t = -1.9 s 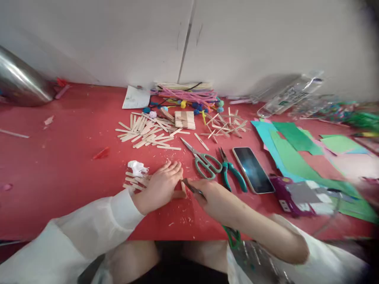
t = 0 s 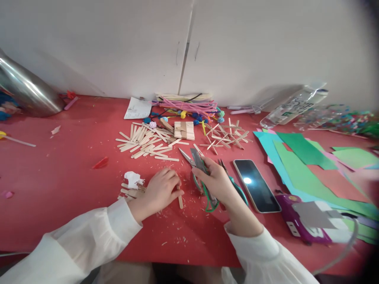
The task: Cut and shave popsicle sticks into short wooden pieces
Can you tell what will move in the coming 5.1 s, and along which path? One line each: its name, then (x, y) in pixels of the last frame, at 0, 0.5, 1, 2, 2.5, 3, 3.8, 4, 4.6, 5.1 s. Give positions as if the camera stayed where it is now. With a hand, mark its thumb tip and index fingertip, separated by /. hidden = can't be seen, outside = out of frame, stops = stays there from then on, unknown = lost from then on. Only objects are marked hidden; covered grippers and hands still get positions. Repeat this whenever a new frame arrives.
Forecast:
green utility knife: (205, 178) (193, 197) (191, 191) (190, 195) (196, 189) (189, 188) (192, 196) (190, 200) (192, 196) (213, 186)
wooden popsicle stick: (180, 197) (176, 185) (177, 174) (174, 178) (180, 174) (173, 176) (176, 180) (176, 188) stops
left hand: (184, 191)/(177, 190) (177, 176)/(172, 180) (180, 183)/(172, 179) (172, 180)/(167, 191) (175, 181)/(166, 194) (172, 178)/(167, 188) (179, 190)/(177, 169) (178, 195)/(177, 175) (175, 201)/(180, 179) (177, 200)/(178, 178)
right hand: (193, 168)/(194, 164) (176, 184)/(184, 181) (179, 187)/(183, 180) (177, 189)/(182, 185) (182, 182)/(188, 174) (179, 187)/(182, 180) (176, 185)/(181, 177) (178, 191)/(178, 180) (185, 190)/(182, 169) (213, 173)/(204, 154)

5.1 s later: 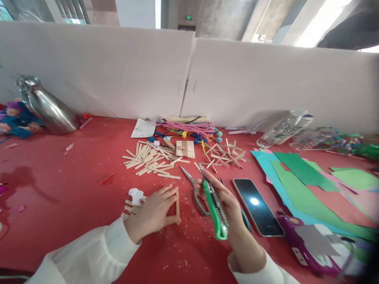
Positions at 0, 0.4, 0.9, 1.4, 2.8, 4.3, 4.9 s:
green utility knife: (213, 205) (217, 201) (208, 217) (202, 231) (207, 220) (205, 219) (214, 224)
left hand: (179, 220)/(180, 196) (181, 220)/(180, 198) (183, 218)/(180, 198) (177, 212)/(181, 199) (180, 214)/(181, 199) (179, 212)/(181, 199) (184, 218)/(180, 198)
right hand: (213, 192)/(204, 173) (192, 199)/(189, 196) (188, 207)/(188, 206) (183, 214)/(185, 218) (185, 206)/(188, 209) (183, 205)/(185, 207) (190, 208)/(193, 210)

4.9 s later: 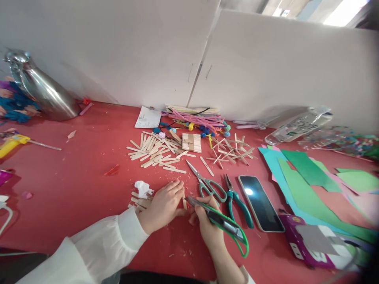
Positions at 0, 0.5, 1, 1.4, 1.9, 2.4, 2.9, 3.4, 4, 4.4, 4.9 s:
green utility knife: (220, 221) (216, 221) (220, 209) (225, 222) (223, 225) (220, 226) (216, 219) (219, 219) (219, 227) (215, 227) (218, 228)
left hand: (190, 212)/(185, 192) (189, 211)/(186, 193) (187, 213)/(185, 193) (185, 203)/(184, 191) (184, 200)/(177, 204) (186, 201)/(182, 203) (182, 198)/(181, 207) (181, 197)/(182, 203) (184, 199)/(182, 204) stops

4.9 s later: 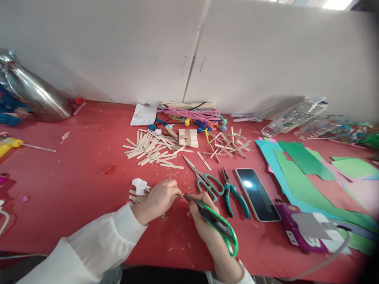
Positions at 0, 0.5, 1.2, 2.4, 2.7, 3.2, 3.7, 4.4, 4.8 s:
green utility knife: (215, 220) (205, 207) (229, 215) (217, 226) (220, 226) (224, 224) (215, 219) (212, 224) (208, 229)
wooden popsicle stick: (182, 196) (181, 194) (186, 200) (185, 203) stops
left hand: (181, 193)/(179, 200) (176, 193)/(177, 201) (179, 194)/(182, 201) (181, 186)/(180, 193) (178, 191)/(172, 196) (185, 212)/(186, 197) (185, 210)/(183, 199) (185, 208)/(186, 194) (181, 206)/(187, 193)
right hand: (192, 202)/(191, 202) (187, 195)/(190, 198) (205, 196)/(207, 197) (195, 206)/(196, 207) (197, 205)/(198, 206) (197, 206)/(198, 206) (192, 202)/(193, 205) (191, 202)/(190, 205) (188, 204)/(188, 208)

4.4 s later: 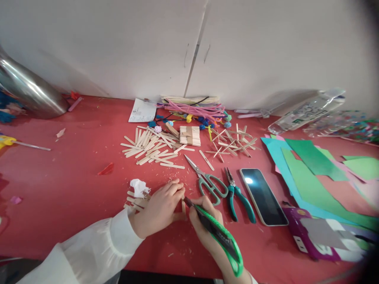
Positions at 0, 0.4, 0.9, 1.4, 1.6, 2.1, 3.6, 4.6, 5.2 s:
green utility knife: (216, 231) (210, 236) (220, 221) (218, 232) (217, 231) (224, 208) (216, 228) (178, 201) (178, 201)
wooden popsicle stick: (183, 206) (183, 206) (183, 204) (183, 206) (183, 205) (183, 205) (183, 204) (172, 170) (181, 149)
gray-green scissors: (205, 179) (205, 179) (205, 179) (205, 179) (205, 179) (205, 179) (205, 179) (200, 179) (213, 175)
left hand: (186, 211)/(187, 196) (182, 209)/(188, 195) (185, 211)/(187, 194) (183, 210)/(187, 193) (183, 210)/(188, 194) (184, 214)/(186, 195) (185, 214)/(186, 196) (168, 180)/(167, 181) (175, 149)/(171, 156)
right hand: (193, 207)/(192, 209) (189, 207)/(189, 212) (197, 202)/(198, 205) (194, 206)/(193, 209) (194, 207)/(192, 210) (198, 197)/(200, 197) (194, 212)/(194, 216) (209, 189)/(203, 175) (216, 186)/(207, 166)

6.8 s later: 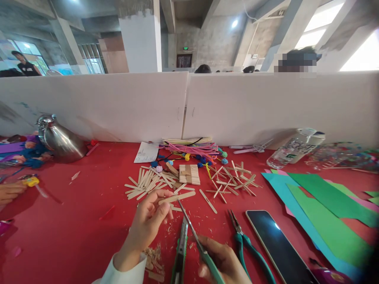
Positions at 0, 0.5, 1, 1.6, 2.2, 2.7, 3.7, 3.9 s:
wooden popsicle stick: (177, 197) (176, 198) (175, 199) (177, 200) (177, 202) (177, 202) (181, 199) (185, 194)
gray-green scissors: (200, 248) (197, 249) (196, 250) (198, 253) (199, 254) (199, 255) (202, 253) (204, 246)
left hand: (168, 201)/(171, 198) (172, 200)/(170, 211) (170, 200)/(167, 214) (171, 201)/(167, 215) (171, 203)/(170, 214) (171, 203)/(169, 215) (183, 207)/(177, 207) (207, 236)/(199, 221)
right hand: (198, 271)/(184, 249) (196, 273)/(182, 252) (195, 275)/(183, 251) (188, 264)/(186, 261) unknown

